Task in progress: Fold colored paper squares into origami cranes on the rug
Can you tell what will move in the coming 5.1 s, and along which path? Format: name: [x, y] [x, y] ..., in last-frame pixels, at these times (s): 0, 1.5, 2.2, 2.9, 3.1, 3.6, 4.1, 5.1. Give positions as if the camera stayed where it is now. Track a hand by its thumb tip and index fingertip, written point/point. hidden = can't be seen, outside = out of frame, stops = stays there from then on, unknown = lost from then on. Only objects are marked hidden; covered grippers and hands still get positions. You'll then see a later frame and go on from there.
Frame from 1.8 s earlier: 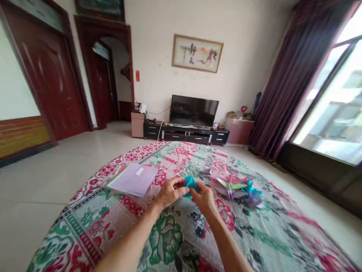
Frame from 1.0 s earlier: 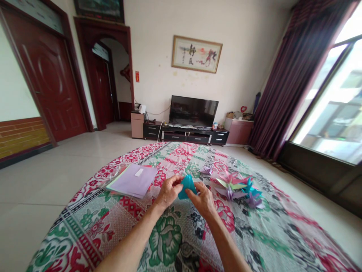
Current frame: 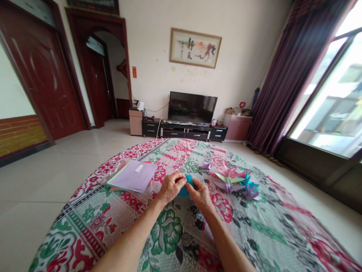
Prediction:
teal folded origami paper: [186, 186] [186, 191] [186, 191] [187, 189] [188, 189] [195, 182] [192, 179] [191, 186]
left hand: [185, 180]/[186, 182] [186, 178]/[186, 182] [190, 181]/[189, 182] [189, 177]/[184, 184] [190, 178]/[185, 186] [190, 176]/[187, 166] [192, 179]/[190, 177] [191, 178]/[190, 183]
right hand: [186, 184]/[186, 188] [189, 188]/[191, 193] [189, 186]/[192, 191] [190, 184]/[192, 189] [190, 184]/[193, 189] [199, 177]/[196, 180] [202, 178]/[202, 176] [195, 180]/[194, 182]

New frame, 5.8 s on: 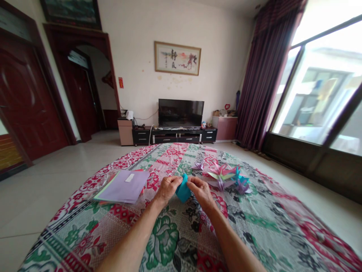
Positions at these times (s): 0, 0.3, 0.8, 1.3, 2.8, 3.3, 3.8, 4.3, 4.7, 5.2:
left hand: [183, 178]/[179, 187] [184, 179]/[184, 183] [184, 179]/[184, 181] [184, 180]/[187, 181] [184, 181]/[182, 180] [184, 179]/[183, 182] [183, 180]/[184, 182] [183, 182]/[185, 184] [183, 180]/[185, 183] [183, 180]/[185, 180]

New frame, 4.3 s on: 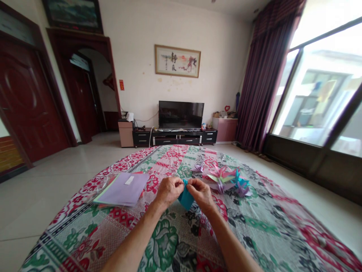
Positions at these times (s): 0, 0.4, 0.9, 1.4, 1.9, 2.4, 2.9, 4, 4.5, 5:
teal folded origami paper: [186, 196] [185, 196] [184, 195] [184, 195] [182, 197] [184, 191] [183, 193] [184, 195] [182, 192] [182, 189]
left hand: [183, 185]/[184, 187] [183, 183]/[184, 186] [183, 183]/[184, 183] [182, 182]/[184, 184] [181, 183]/[181, 186] [181, 179]/[183, 179] [183, 184]/[184, 187] [185, 188]/[186, 190] [180, 188]/[182, 185] [179, 187]/[181, 183]
right hand: [187, 185]/[188, 186] [186, 186]/[188, 186] [187, 186]/[188, 187] [186, 186]/[188, 187] [184, 186]/[186, 187] [188, 183]/[190, 180] [186, 184]/[189, 182] [187, 184]/[189, 182] [190, 184]/[190, 178] [184, 192]/[185, 183]

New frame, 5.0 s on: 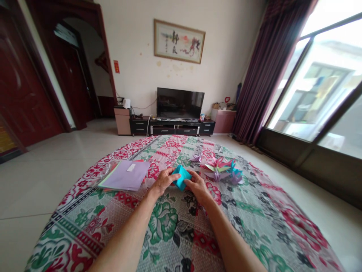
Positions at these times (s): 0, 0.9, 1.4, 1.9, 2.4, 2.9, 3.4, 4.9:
teal folded origami paper: [182, 177] [181, 181] [180, 186] [179, 188] [179, 189] [184, 179] [184, 181] [186, 169]
left hand: [180, 175]/[181, 171] [181, 179]/[183, 175] [179, 174]/[179, 179] [178, 175]/[180, 177] [182, 175]/[182, 176] [184, 178]/[185, 177] [183, 178]/[183, 181] [190, 183]/[188, 168]
right hand: [184, 179]/[185, 171] [185, 177]/[182, 174] [183, 179]/[181, 179] [182, 180]/[181, 182] [181, 179]/[179, 181] [190, 172]/[187, 172] [190, 171]/[187, 176] [192, 168]/[187, 165]

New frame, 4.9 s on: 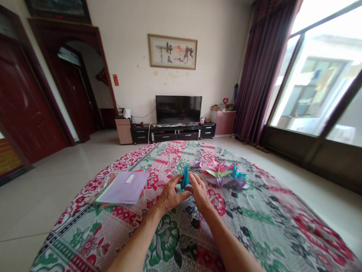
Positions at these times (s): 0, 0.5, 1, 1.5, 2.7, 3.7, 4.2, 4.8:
left hand: [189, 192]/[187, 176] [178, 181]/[181, 177] [175, 178]/[177, 171] [177, 180]/[181, 174] [178, 179]/[182, 169] [176, 179]/[177, 177] [175, 185]/[180, 183] [177, 189]/[181, 192]
right hand: [190, 175]/[186, 173] [187, 179]/[187, 174] [188, 180]/[186, 179] [190, 178]/[190, 173] [184, 186]/[188, 173] stops

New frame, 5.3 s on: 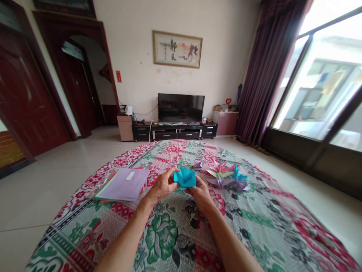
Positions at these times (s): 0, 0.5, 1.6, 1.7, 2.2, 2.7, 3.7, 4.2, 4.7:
left hand: [178, 185]/[181, 172] [179, 183]/[179, 164] [179, 178]/[180, 176] [178, 177]/[179, 177] [174, 173]/[173, 175] [174, 173]/[173, 173] [183, 181]/[185, 174] [180, 176]/[181, 175] [180, 177]/[179, 169]

